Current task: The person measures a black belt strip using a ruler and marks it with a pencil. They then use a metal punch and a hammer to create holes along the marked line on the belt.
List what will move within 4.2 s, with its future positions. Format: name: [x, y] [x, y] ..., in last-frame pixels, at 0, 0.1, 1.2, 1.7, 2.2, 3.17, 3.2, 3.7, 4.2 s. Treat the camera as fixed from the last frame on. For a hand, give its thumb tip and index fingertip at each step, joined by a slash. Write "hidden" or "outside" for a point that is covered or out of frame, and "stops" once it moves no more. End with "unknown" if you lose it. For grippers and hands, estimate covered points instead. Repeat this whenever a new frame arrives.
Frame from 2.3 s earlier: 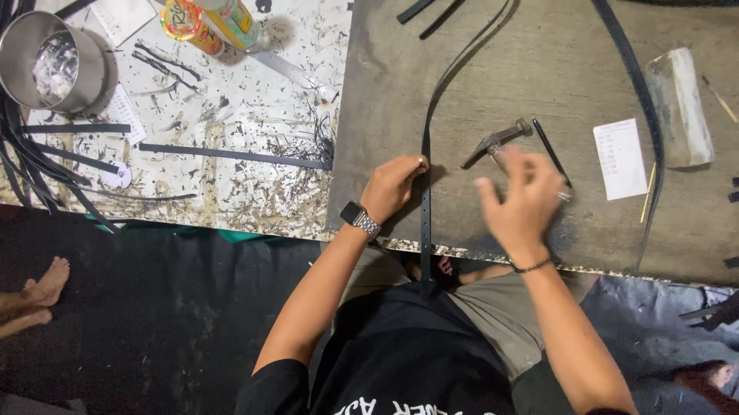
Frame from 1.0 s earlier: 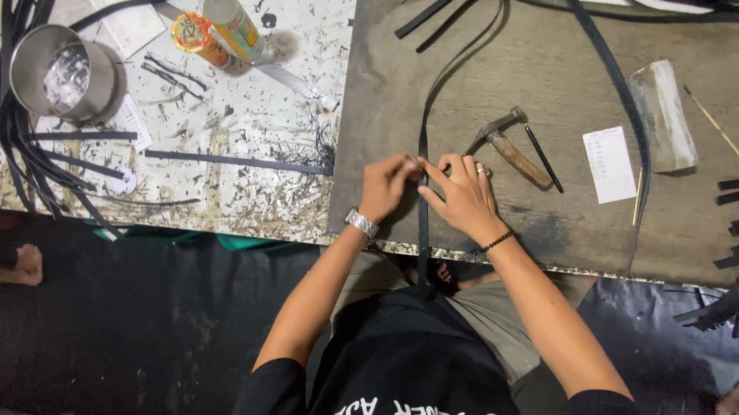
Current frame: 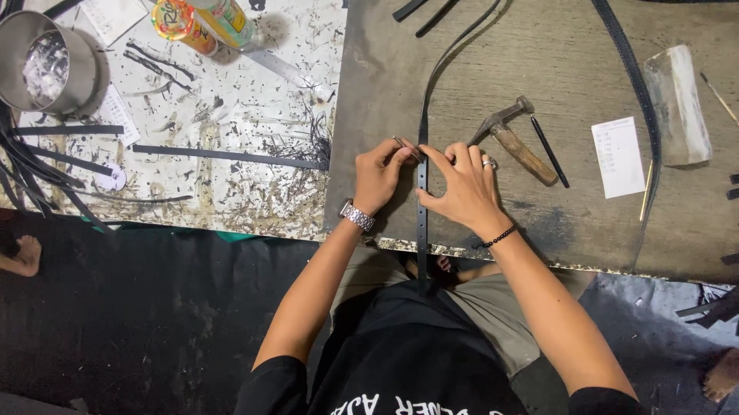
hammer with wooden handle: [513, 141] [513, 141] [511, 140] [465, 170] [516, 145] stops
thin metal hole punch: [406, 149] [407, 149] [423, 157] [426, 161] [415, 147] [380, 133] [379, 133] [396, 139] [405, 143]
left hand: [410, 145]/[414, 149] [411, 146]/[414, 150] [416, 162]/[424, 160] [415, 161]/[424, 161] [415, 153]/[419, 154] [378, 133]/[386, 133] [378, 132]/[386, 132] [400, 137]/[406, 139] [411, 145]/[413, 149]
right hand: [420, 192]/[426, 151] [420, 191]/[426, 150] [510, 153]/[525, 146] [465, 189]/[476, 179] [427, 168]/[426, 141] [418, 193]/[420, 147] [418, 193]/[420, 146] [417, 194]/[420, 140] [417, 194]/[419, 139]

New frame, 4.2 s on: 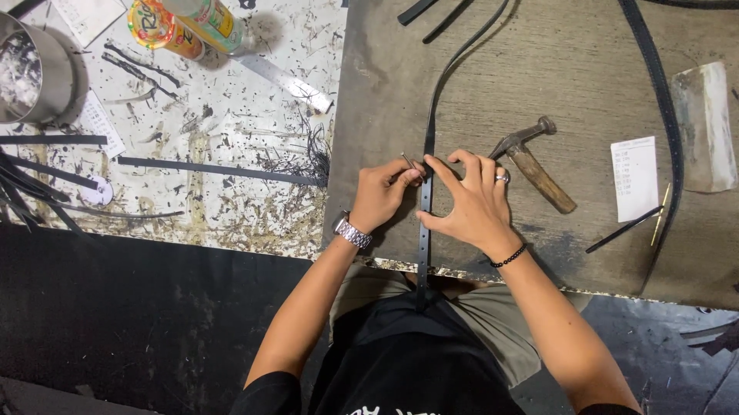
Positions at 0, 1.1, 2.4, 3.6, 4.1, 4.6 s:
hammer with wooden handle: [530, 165] [527, 163] [487, 197] [523, 161] stops
thin metal hole punch: [411, 165] [426, 172] [431, 182] [392, 159] [406, 166] [409, 165]
left hand: [418, 168]/[421, 171] [423, 179]/[429, 180] [420, 178]/[433, 178] [385, 153]/[393, 157] [411, 164]/[414, 162] [414, 164]/[416, 163]
right hand: [423, 216]/[427, 160] [515, 178]/[546, 163] [483, 224]/[497, 226] [421, 210]/[428, 162] stops

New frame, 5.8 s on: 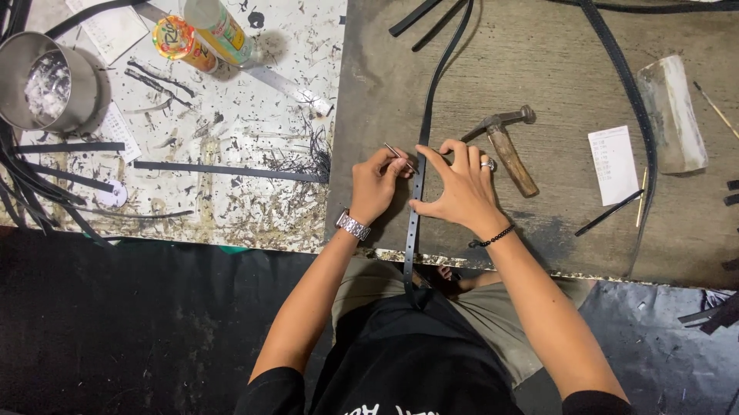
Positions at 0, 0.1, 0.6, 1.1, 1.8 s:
hammer with wooden handle: [508, 150] [508, 150] [508, 150] [506, 147] [486, 187]
thin metal hole punch: [400, 159] [400, 159] [405, 158] [416, 162] [423, 165]
left hand: [403, 157]/[406, 156] [404, 157]/[407, 156] [409, 161]/[411, 160] [410, 169]/[422, 168] [406, 172]/[423, 171]
right hand: [415, 203]/[420, 150] [414, 203]/[420, 150] [414, 204]/[420, 150] [502, 167]/[526, 150] [508, 222]/[505, 222]

